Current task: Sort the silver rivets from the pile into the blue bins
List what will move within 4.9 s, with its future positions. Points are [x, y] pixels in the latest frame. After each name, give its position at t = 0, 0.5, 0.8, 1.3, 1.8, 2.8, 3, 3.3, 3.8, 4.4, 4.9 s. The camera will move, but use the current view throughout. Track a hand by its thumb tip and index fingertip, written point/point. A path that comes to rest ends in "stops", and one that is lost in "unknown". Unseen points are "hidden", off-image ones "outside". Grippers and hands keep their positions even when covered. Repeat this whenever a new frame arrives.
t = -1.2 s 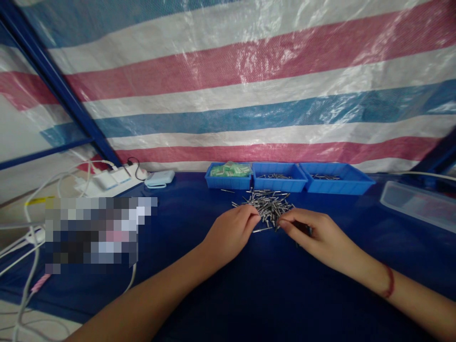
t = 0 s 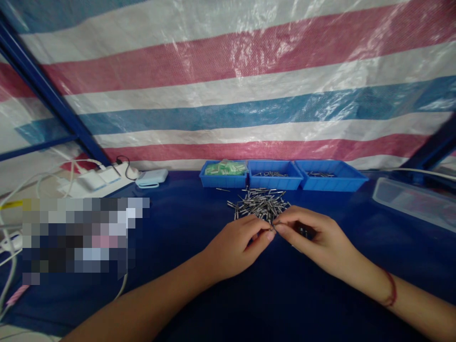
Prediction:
silver rivet: [274, 226] [274, 227] [271, 225] [291, 182] hidden hidden hidden hidden hidden hidden hidden
silver rivet: hidden hidden hidden hidden hidden hidden hidden [263, 217] [271, 219] [272, 222] [268, 220]
left hand: [272, 235]/[274, 239] [272, 236]/[273, 233] [270, 231]/[270, 227] [268, 225]/[267, 225] [252, 220]/[252, 206] [250, 219]/[247, 222] [249, 217]/[246, 220] [258, 218]/[260, 221] [265, 223]/[269, 228] [269, 228]/[270, 228] [268, 224]/[265, 222]
right hand: [277, 228]/[276, 230] [279, 227]/[276, 231] [280, 226]/[276, 227] [300, 192]/[296, 195] [307, 180]/[304, 196] [280, 216]/[284, 226] [280, 217]/[285, 228] [277, 223]/[270, 219] [277, 224]/[272, 223] [278, 223]/[275, 223] [273, 228]/[270, 230]

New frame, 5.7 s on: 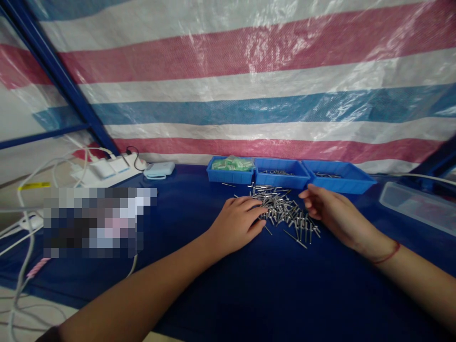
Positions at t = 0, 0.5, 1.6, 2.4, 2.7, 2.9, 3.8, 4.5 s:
left hand: [266, 221]/[270, 214] [267, 225]/[266, 222] [278, 223]/[279, 222] [277, 222]/[279, 220] [276, 220]/[277, 218] [274, 218]/[275, 215] [256, 220]/[249, 216] [255, 213]/[252, 215]
right hand: [307, 185]/[302, 196] [296, 194]/[293, 206] [282, 223]/[276, 219] [284, 220]/[281, 218] [284, 219]/[281, 218] [282, 219]/[279, 221] [298, 194]/[294, 210] [286, 211]/[292, 226]

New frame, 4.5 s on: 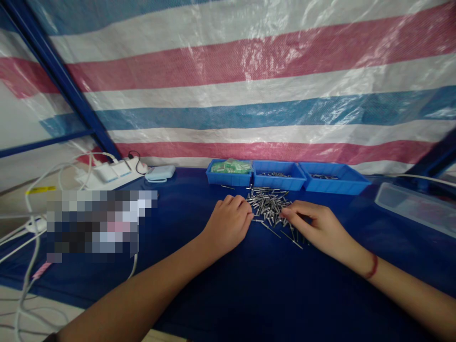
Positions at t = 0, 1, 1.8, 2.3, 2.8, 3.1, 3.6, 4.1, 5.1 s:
silver rivet: hidden hidden hidden hidden hidden hidden hidden [259, 219] [273, 221]
left hand: [253, 214]/[250, 216] [273, 228]/[273, 229] [273, 232]/[272, 235] [273, 231]/[273, 234] [275, 231]/[275, 234] [275, 231]/[275, 235] [270, 223]/[268, 219] [259, 223]/[260, 218] [272, 224]/[274, 220]
right hand: [283, 212]/[289, 227] [277, 223]/[272, 224] [276, 227]/[270, 225] [277, 225]/[271, 225] [277, 224]/[274, 224] [277, 224]/[274, 224] [280, 216]/[276, 220] [331, 175]/[325, 185] [276, 229]/[268, 226]

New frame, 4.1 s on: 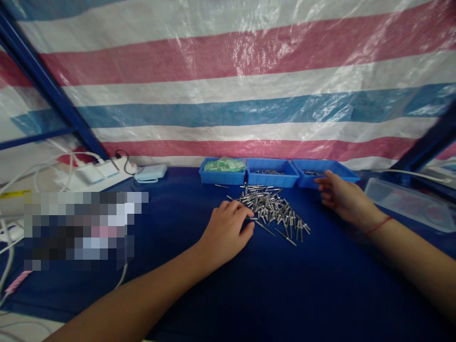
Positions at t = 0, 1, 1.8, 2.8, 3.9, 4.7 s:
silver rivet: [253, 219] [266, 220] [268, 218] hidden hidden hidden
left hand: [253, 222]/[254, 217] [266, 223]/[268, 219] [264, 218]/[269, 217] [265, 232]/[267, 232] [268, 228]/[269, 226] [266, 225]/[270, 225]
right hand: [323, 172]/[317, 182] [270, 228]/[262, 225] [269, 223]/[264, 224] [322, 168]/[321, 166] [272, 221]/[270, 221] [273, 220]/[268, 219]

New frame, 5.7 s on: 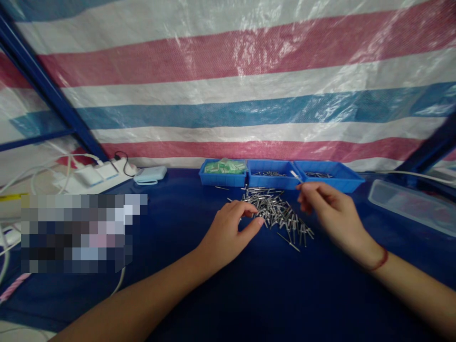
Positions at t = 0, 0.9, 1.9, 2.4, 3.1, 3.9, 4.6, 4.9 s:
left hand: [261, 221]/[259, 216] [256, 220]/[251, 222] [271, 240]/[265, 238] [270, 239]/[265, 238] [270, 237]/[266, 239] [266, 228]/[263, 229] [254, 226]/[258, 215] [251, 224]/[251, 223]
right hand: [304, 187]/[301, 195] [276, 222]/[273, 221] [273, 230]/[269, 229] [273, 233]/[266, 230] [272, 231]/[266, 230] [274, 228]/[267, 226] [317, 174]/[312, 188] [292, 193]/[291, 208]

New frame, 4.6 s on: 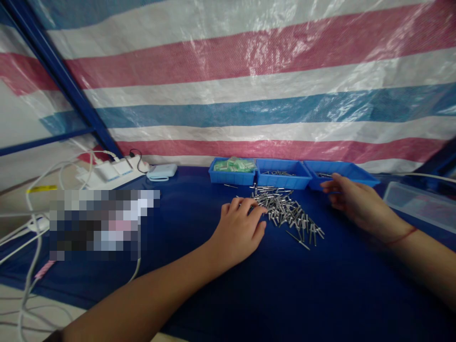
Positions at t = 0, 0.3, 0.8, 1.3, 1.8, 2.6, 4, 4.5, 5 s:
silver rivet: hidden hidden hidden hidden hidden [267, 222] [277, 219] [279, 221] [289, 218]
left hand: [263, 223]/[267, 212] [260, 221]/[260, 220] [268, 224]/[270, 223] [264, 221]/[266, 222] [263, 220]/[266, 218] [263, 218]/[267, 221] [279, 223]/[281, 215] [281, 224]/[282, 223] [276, 218]/[278, 219]
right hand: [329, 174]/[324, 187] [302, 192]/[301, 207] [293, 203]/[292, 217] [291, 204]/[291, 218] [292, 204]/[292, 218] [290, 208]/[292, 223] [283, 233]/[270, 226] [281, 233]/[270, 229] [290, 224]/[283, 220]

